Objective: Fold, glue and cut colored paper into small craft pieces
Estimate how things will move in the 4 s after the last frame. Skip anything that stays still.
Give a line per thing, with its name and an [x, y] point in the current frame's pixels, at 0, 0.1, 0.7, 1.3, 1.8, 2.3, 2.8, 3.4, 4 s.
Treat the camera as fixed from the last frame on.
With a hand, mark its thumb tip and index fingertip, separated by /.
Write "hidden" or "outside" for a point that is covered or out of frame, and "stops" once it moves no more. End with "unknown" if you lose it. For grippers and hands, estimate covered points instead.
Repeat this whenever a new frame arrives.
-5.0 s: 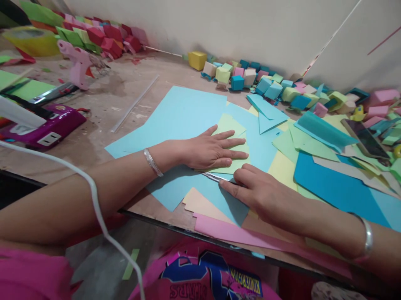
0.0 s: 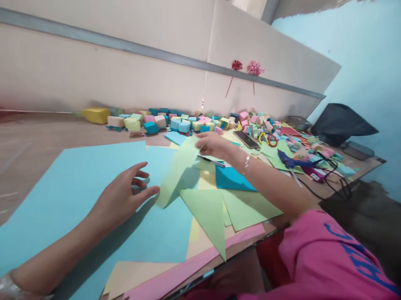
metal craft knife: [212, 161] [212, 161] [212, 161] [212, 161] [212, 161] [212, 161] [195, 156] [185, 155] [184, 162]
green paper with diagonal fold: [208, 212] [208, 212] [208, 212] [166, 172] [169, 169] [170, 168] [155, 175] [145, 172] [144, 172]
green paper strip: [178, 172] [209, 155] [235, 165] [260, 173] stops
left hand: [160, 185]/[147, 164] [158, 184]/[151, 167] [157, 181]/[156, 171] [147, 182]/[148, 171] [152, 181]/[155, 174] [154, 190]/[159, 176] [125, 183]/[134, 171] [116, 184]/[117, 184] [110, 187]/[115, 184]
right hand: [194, 146]/[192, 140] [220, 138]/[220, 132] [217, 191]/[206, 179] [172, 202]/[153, 204] [183, 184]/[165, 180] [180, 184]/[168, 172] [200, 157]/[199, 155] [199, 153]/[189, 152] [194, 160]/[187, 159]

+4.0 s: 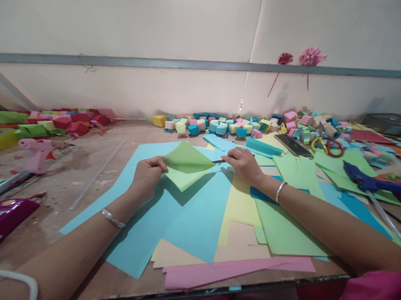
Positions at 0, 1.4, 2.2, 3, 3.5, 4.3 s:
metal craft knife: [219, 162] [210, 183] [205, 188] [203, 194] [203, 197] [198, 216]
green paper with diagonal fold: [186, 166] [178, 171] [178, 171] [178, 171] [178, 171] [194, 182]
left hand: [163, 174]/[166, 173] [197, 189]/[208, 181] [197, 189]/[208, 180] [183, 211]/[198, 185] [194, 206]/[205, 183] [193, 181]/[196, 160]
right hand: [229, 160]/[222, 159] [224, 179]/[214, 184] [219, 190]/[210, 196] [217, 194]/[202, 199] [210, 201]/[202, 205] [212, 206]/[202, 211]

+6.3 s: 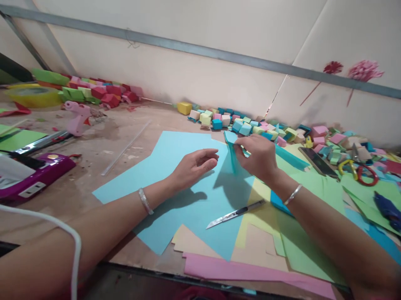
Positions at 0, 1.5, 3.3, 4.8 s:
metal craft knife: [233, 215] [233, 215] [240, 181] [231, 195]
light blue paper with diagonal fold: [232, 152] [209, 151] [205, 154] [209, 179]
left hand: [218, 161]/[220, 153] [204, 145]/[198, 145] [200, 151]/[193, 147] [222, 187]/[230, 177]
right hand: [238, 144]/[236, 149] [256, 128]/[256, 127] [257, 182]/[253, 187] [247, 200]/[235, 199]

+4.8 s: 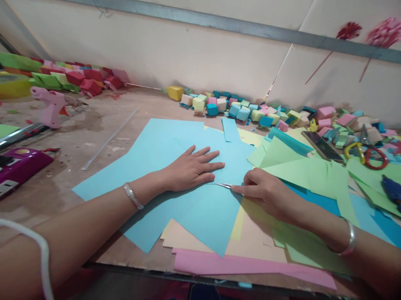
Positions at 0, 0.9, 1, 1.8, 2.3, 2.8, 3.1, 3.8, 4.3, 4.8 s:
metal craft knife: [226, 186] [222, 185] [217, 186] [220, 187] [214, 191] [192, 197] [173, 214] [287, 207] [355, 203] [355, 203]
light blue paper with diagonal fold: [204, 163] [204, 163] [204, 163] [204, 163] [204, 163] [204, 163] [204, 163] [202, 168] [209, 142] [215, 138]
right hand: [243, 191]/[230, 190] [239, 191]/[230, 193] [234, 192]/[224, 193] [236, 191]/[224, 190] [228, 198]/[215, 198] [207, 203]/[205, 205] [212, 212]/[201, 214] [344, 181]/[335, 182] [227, 159]/[225, 150] [244, 143]/[236, 144]

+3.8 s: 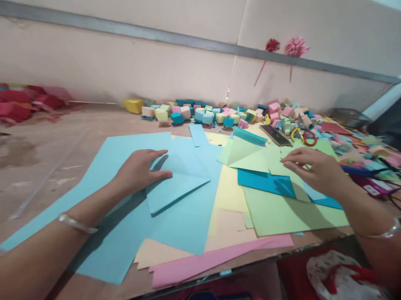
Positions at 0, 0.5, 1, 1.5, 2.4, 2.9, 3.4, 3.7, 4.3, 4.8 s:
metal craft knife: [253, 195] [301, 177] stops
light blue paper with diagonal fold: [175, 179] [178, 153] [182, 149] [175, 157] [172, 167] [179, 163] [189, 174] [199, 199] [203, 201] [184, 157]
left hand: [174, 173]/[170, 155] [164, 162]/[162, 156] [144, 146]/[147, 145] [143, 149]/[143, 145] [143, 145]/[137, 138] [171, 165]/[170, 164] [182, 173]/[173, 182] [192, 192]/[173, 200] [192, 199]/[172, 206] [166, 154]/[169, 170]
right hand: [286, 163]/[282, 164] [197, 165]/[194, 158] [208, 148]/[202, 150] [203, 162]/[195, 155] [194, 169]/[192, 164] [193, 169]/[195, 174] [194, 165]/[196, 167] [198, 156]/[200, 158] [201, 150]/[201, 155] [196, 160]/[196, 165]

